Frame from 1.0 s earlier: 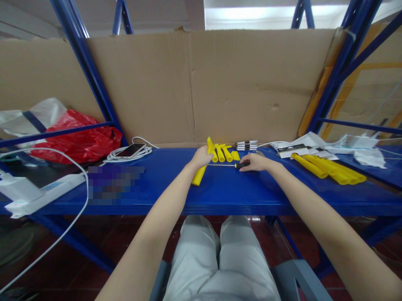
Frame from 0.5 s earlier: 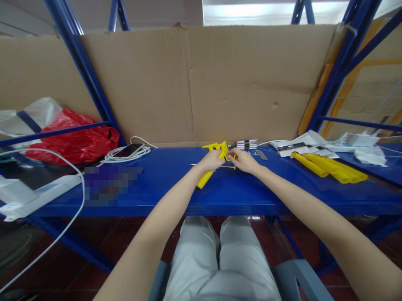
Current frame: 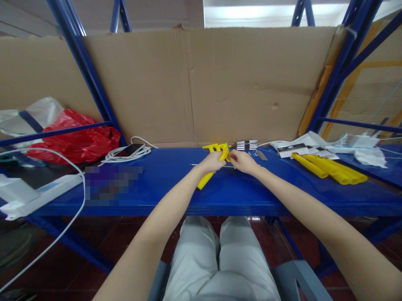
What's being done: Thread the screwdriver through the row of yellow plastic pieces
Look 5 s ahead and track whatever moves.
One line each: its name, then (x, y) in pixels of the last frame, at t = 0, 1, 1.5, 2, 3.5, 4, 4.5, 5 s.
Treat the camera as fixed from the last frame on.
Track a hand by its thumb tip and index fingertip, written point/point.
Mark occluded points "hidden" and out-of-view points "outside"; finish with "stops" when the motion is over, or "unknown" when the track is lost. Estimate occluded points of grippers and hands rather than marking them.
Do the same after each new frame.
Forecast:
yellow plastic scraper: (213, 166) (211, 167) (216, 162) (242, 158) (196, 164) stops
long screwdriver with black and yellow handle: (227, 166) (227, 166) (227, 166) (227, 166) (227, 166) (229, 166) (229, 162) (232, 152)
left hand: (222, 163)/(225, 162) (220, 164)/(222, 163) (226, 159)/(229, 158) (253, 153)/(254, 152) (201, 159)/(200, 149) unknown
right hand: (230, 158)/(228, 159) (257, 155)/(254, 156) (257, 154)/(254, 154) (259, 152)/(258, 154) (252, 158)/(247, 154) (242, 166)/(241, 165) (242, 165)/(240, 163) (247, 149)/(245, 146)

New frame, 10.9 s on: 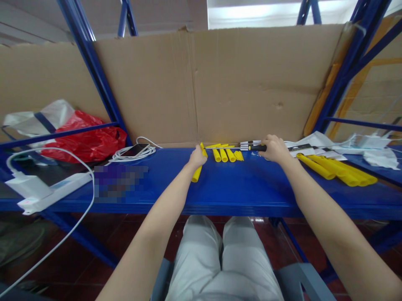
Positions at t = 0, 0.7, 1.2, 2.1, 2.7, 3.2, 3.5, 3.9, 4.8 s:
right hand: (258, 149)/(256, 145) (262, 150)/(259, 145) (260, 149)/(259, 143) (259, 153)/(258, 149) (258, 154)/(257, 151) (258, 156)/(257, 152) (258, 156)/(257, 153) (258, 157)/(255, 156) (257, 156)/(257, 151)

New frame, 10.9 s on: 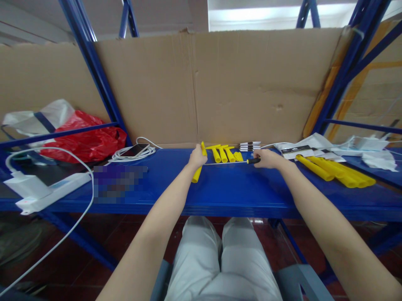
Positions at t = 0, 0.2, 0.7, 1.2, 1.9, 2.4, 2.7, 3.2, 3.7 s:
yellow plastic scraper: (200, 163) (200, 162) (213, 157) (220, 159) (222, 160) (222, 161) (222, 161) (219, 159) (218, 159)
left hand: (203, 157)/(204, 150) (205, 156)/(205, 148) (216, 157)/(220, 148) (223, 160)/(229, 152) (223, 161)/(231, 154) (223, 161)/(230, 153) (223, 161)/(230, 152) stops
right hand: (257, 164)/(255, 161) (253, 166)/(251, 163) (236, 163)/(236, 160) (230, 157)/(229, 156) (233, 155)/(233, 159) (233, 156)/(233, 159) (233, 157)/(233, 160) (234, 158)/(233, 161) (256, 151)/(256, 154)

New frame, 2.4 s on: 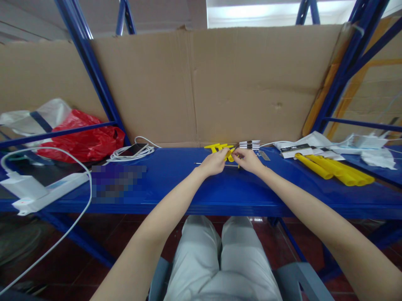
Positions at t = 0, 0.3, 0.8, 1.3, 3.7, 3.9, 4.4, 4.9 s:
yellow plastic scraper: (221, 160) (220, 160) (218, 158) (217, 158) (252, 157) (248, 156) (219, 150) (219, 162)
left hand: (222, 160)/(229, 152) (222, 160)/(229, 151) (220, 159)/(226, 151) (220, 159)/(226, 150) (258, 152)/(259, 150) (254, 149)/(256, 146) (218, 150)/(226, 140) (226, 161)/(239, 159)
right hand: (232, 155)/(232, 158) (232, 156)/(232, 159) (233, 157)/(232, 160) (255, 150)/(255, 153) (267, 147)/(265, 150) (266, 147)/(264, 151) (253, 157)/(250, 162) (255, 156)/(249, 156)

